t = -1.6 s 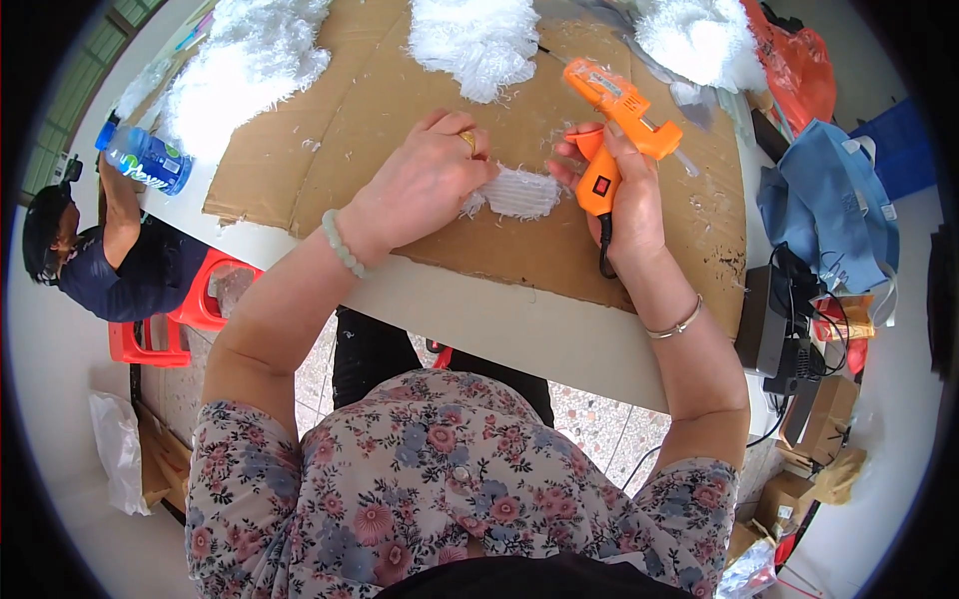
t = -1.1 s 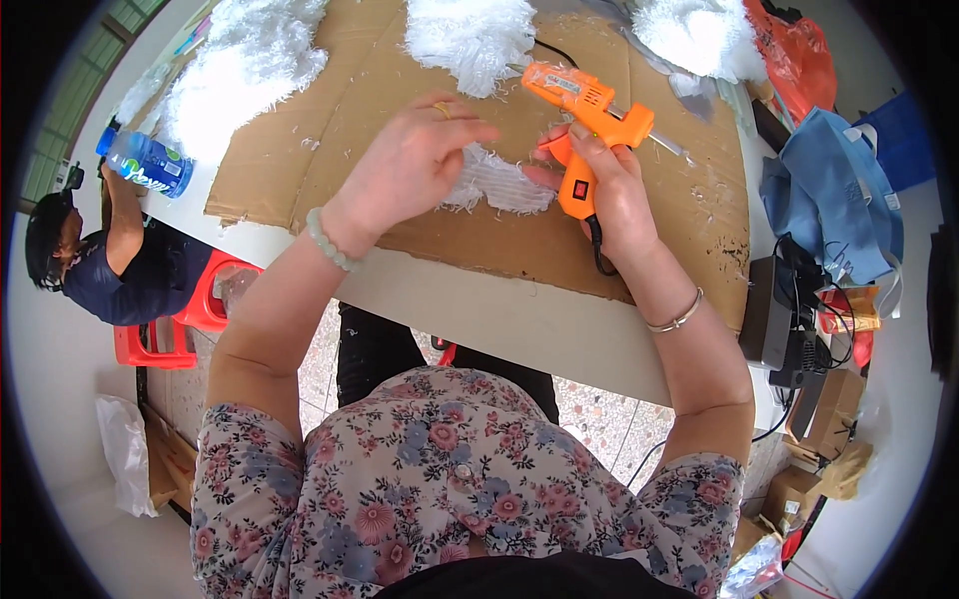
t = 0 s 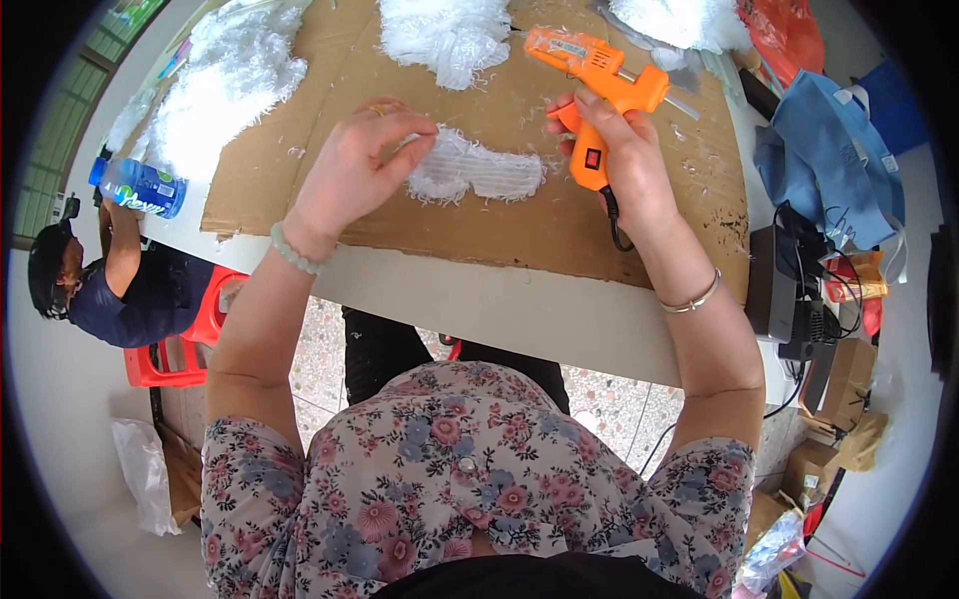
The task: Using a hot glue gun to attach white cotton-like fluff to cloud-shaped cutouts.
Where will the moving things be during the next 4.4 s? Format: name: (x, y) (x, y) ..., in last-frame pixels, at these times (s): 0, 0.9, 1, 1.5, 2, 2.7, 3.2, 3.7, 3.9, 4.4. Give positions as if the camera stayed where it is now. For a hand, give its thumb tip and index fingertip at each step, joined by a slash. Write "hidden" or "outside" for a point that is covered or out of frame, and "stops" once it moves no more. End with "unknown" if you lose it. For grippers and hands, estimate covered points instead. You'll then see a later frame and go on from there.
orange hot glue gun: (602, 84) (666, 242) (660, 238) (656, 232) (657, 245) (643, 251) (621, 240) (610, 232) (649, 231) (643, 227)
white fluffy cloud-shaped cutout: (470, 168) (495, 167) (494, 170) (488, 172) (485, 173) (490, 171) (492, 171) stops
left hand: (419, 134)/(428, 126) (507, 260)/(513, 222) (509, 263)/(509, 231) (511, 259)/(507, 231) (508, 258)/(508, 231) (506, 262)/(506, 237) (499, 264)/(505, 233) (498, 265)/(507, 234) (497, 263)/(503, 235) (492, 256)/(503, 229)
right hand: (589, 92)/(564, 97) (648, 283)/(641, 265) (643, 278)/(640, 259) (643, 272)/(641, 262) (647, 280)/(646, 271) (634, 289)/(641, 291) (618, 281)/(627, 274) (610, 278)/(613, 247) (645, 282)/(648, 252) (639, 272)/(646, 252)

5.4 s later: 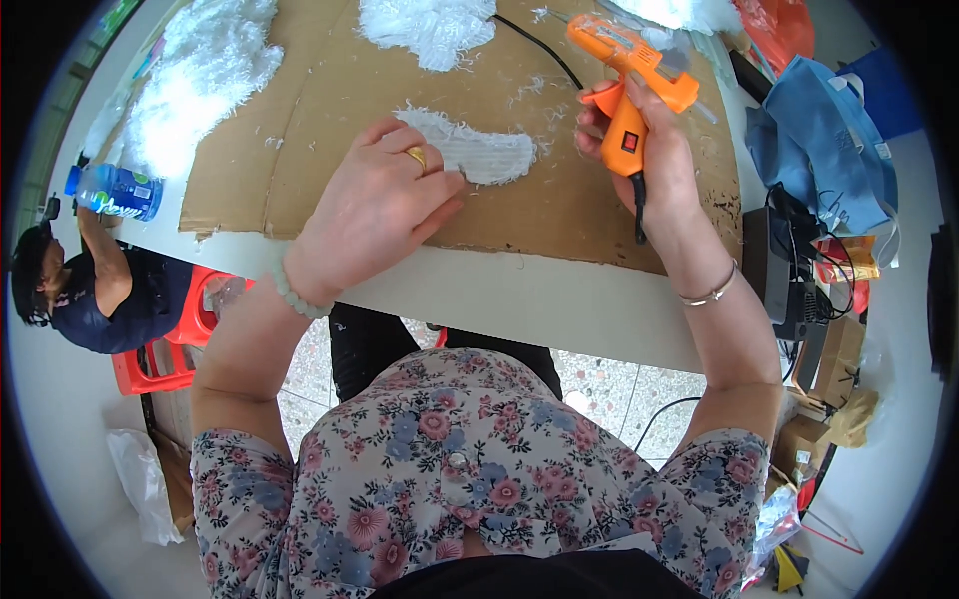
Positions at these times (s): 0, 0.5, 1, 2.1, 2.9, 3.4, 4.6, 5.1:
orange hot glue gun: (632, 82) (587, 76) (560, 70) (518, 59) (509, 51) (499, 45) (473, 72) (496, 63)
white fluffy cloud-shaped cutout: (465, 148) (447, 144) (418, 140) (401, 134) (392, 130) (388, 135) (395, 133) (390, 145)
left hand: (444, 208)/(448, 188) (438, 172)/(439, 165) (393, 131)/(394, 125) (405, 134)/(404, 132) (401, 129)/(420, 117) (372, 147)/(408, 134) (418, 190)/(418, 166) (313, 112)/(318, 102)
right hand: (635, 80)/(598, 87) (582, 70)/(554, 81) (546, 66)/(522, 76) (500, 52)/(485, 64) (491, 47)/(476, 56) (479, 47)/(463, 59) (463, 93)/(443, 101) (492, 74)/(463, 85)

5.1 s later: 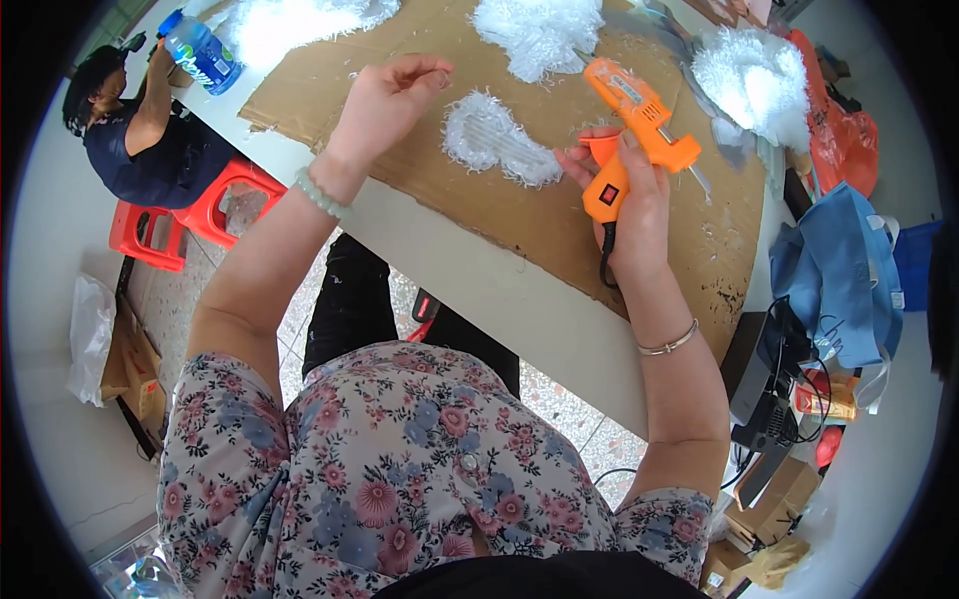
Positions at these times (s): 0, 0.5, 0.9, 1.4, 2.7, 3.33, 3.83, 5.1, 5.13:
orange hot glue gun: (635, 127) (616, 125) (612, 131) (604, 132) (642, 169) (634, 161) (627, 153) (637, 144) (638, 145)
white fluffy cloud-shaped cutout: hidden hidden hidden hidden (533, 76) (533, 76) (530, 72) (486, 144) (486, 144)
left hand: (444, 75)/(450, 68) (473, 83)/(469, 73) (466, 101)/(450, 92) (475, 123)/(458, 105) outside outside (519, 86)/(506, 76) (488, 112)/(481, 84) (484, 113)/(478, 87)
right hand: (629, 135)/(597, 129) (609, 139)/(584, 131) (606, 139)/(577, 140) (596, 141)/(569, 146) (643, 177)/(620, 175) (631, 167)/(605, 170) (614, 151)/(593, 155) (623, 139)/(601, 144) (622, 139)/(600, 143)

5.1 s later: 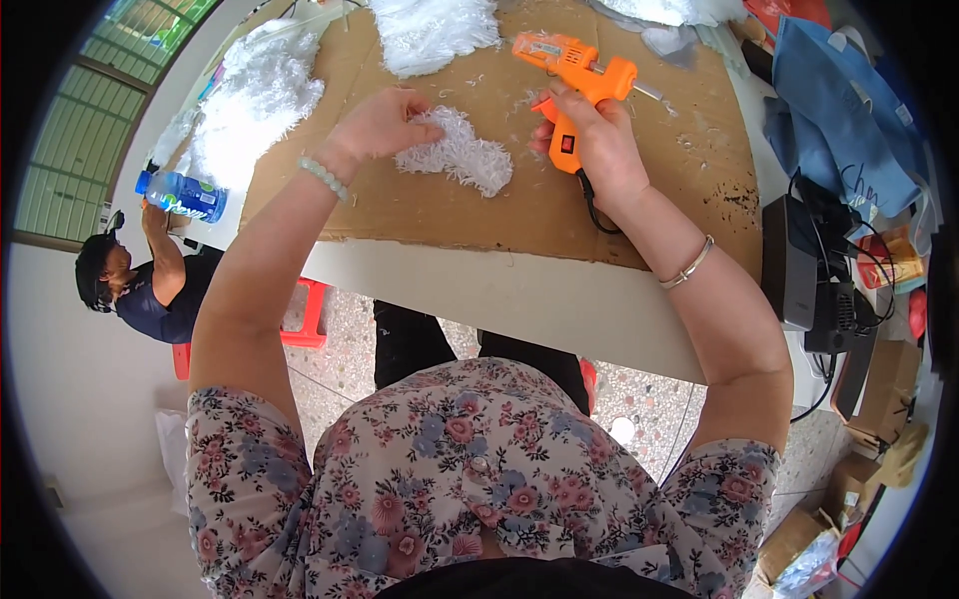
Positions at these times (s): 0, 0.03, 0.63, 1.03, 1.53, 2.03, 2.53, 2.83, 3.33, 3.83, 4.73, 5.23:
orange hot glue gun: (575, 84) (577, 84) (605, 76) (602, 74) (597, 72) (597, 75) (574, 73) (582, 71) (592, 76) (588, 77) (609, 81) (661, 80)
white fluffy cloud-shaped cutout: (456, 151) (457, 151) (457, 109) (470, 173) (427, 140) (442, 184) (458, 177) (455, 162) (444, 145) (454, 153) stops
left hand: (440, 122)/(426, 101) (438, 125)/(425, 105) (468, 165)/(505, 138) (429, 121)/(429, 101) (380, 109)/(388, 94) (465, 129)/(500, 122) (404, 161)/(393, 149) (405, 149)/(392, 145) (479, 163)/(460, 147) (450, 125)/(455, 115) (386, 115)/(389, 80) outside
right hand: (558, 85)/(545, 101) (557, 85)/(544, 100) (589, 73)/(574, 86) (586, 72)/(571, 83) (584, 74)/(567, 85) (583, 76)/(568, 86) (557, 84)/(540, 91) (567, 80)/(550, 91) (581, 79)/(562, 95) (576, 80)/(556, 95) (585, 81)/(575, 85) (642, 73)/(631, 82)

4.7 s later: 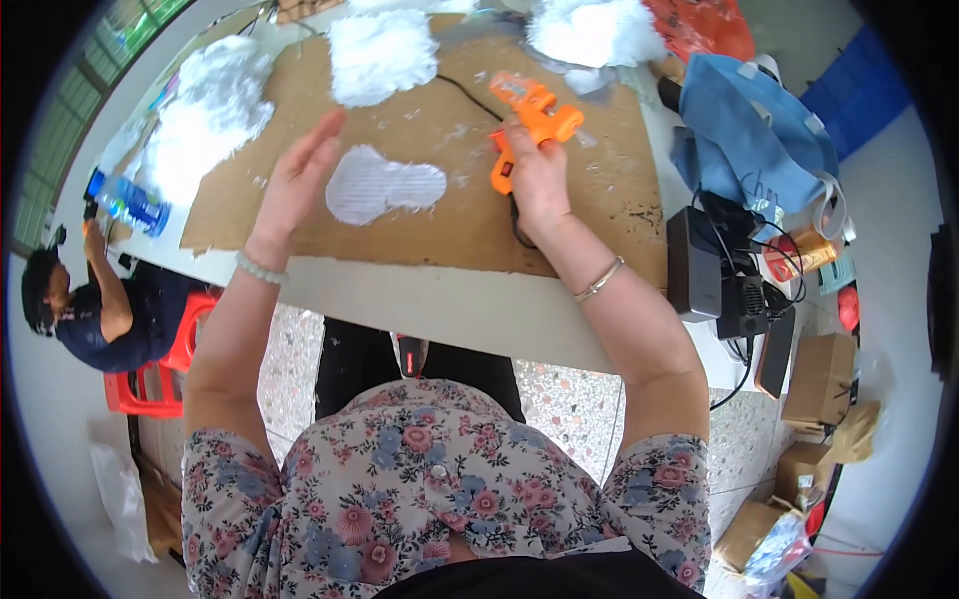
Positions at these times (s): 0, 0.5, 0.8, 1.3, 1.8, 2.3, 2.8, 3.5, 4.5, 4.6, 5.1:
orange hot glue gun: (532, 120) (579, 117) (580, 143) (571, 146) (570, 141) (572, 136) (590, 117) (573, 132) (674, 64) (673, 61) (570, 104)
clear plastic cutout sheet: hidden hidden hidden hidden (502, 10) (456, 45) (483, 150) (490, 182) (404, 105) (384, 108) (340, 95)
left hand: (334, 148)/(338, 115) (467, 42)/(471, 37) (451, 31)/(464, 16) (461, 42)/(466, 34) (485, 5)/outside (432, 48)/(436, 21) (449, 156)/(471, 126) (465, 182)/(494, 139) (383, 105)/(380, 103) (380, 103)/(378, 100) (330, 99)/(333, 89)
right hand: (510, 121)/(502, 124) (562, 112)/(552, 121) (567, 142)/(548, 153) (557, 146)/(536, 160) (554, 142)/(532, 156) (554, 139)/(537, 150) (553, 132)/(558, 119) (533, 165)/(537, 144) (634, 70)/(648, 69) (633, 68)/(647, 65) (539, 135)/(541, 121)

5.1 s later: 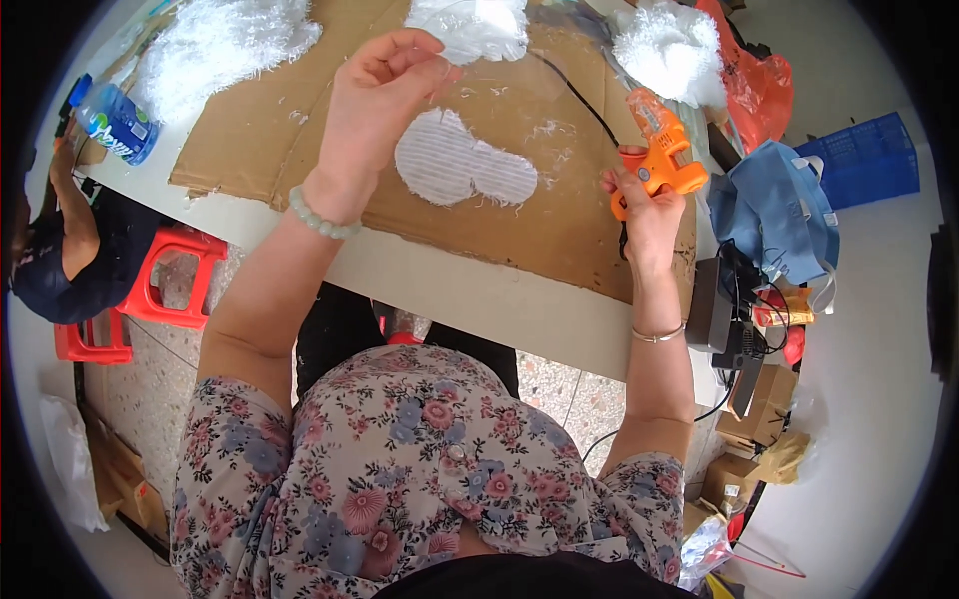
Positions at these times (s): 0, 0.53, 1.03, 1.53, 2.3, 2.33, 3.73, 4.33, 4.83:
orange hot glue gun: (661, 150) (663, 161) (662, 165) (660, 167) (657, 168) (657, 168) (587, 154) (662, 148) (647, 194)
white fluffy cloud-shaped cutout: (460, 162) (460, 162) (460, 162) (460, 162) (460, 162) (460, 162) (485, 172) stops
clear plastic cutout sheet: (450, 60) (470, 164) (476, 167) (478, 169) (478, 170) (478, 170) (485, 172) stops
left hand: (438, 60)/(440, 48) (414, 165)/(430, 160) (412, 148)/(443, 136) (412, 148)/(448, 136) (415, 153)/(444, 135) (416, 154)/(445, 136) (421, 170)/(438, 155) (418, 168)/(440, 156) (469, 197)/(491, 178)
right hand: (623, 167)/(626, 153) (626, 173)/(630, 157) (627, 177)/(628, 161) (622, 180)/(624, 164) (618, 182)/(621, 166) (617, 183)/(621, 166) (551, 184)/(550, 164) (635, 181)/(621, 153) (628, 239)/(623, 207)

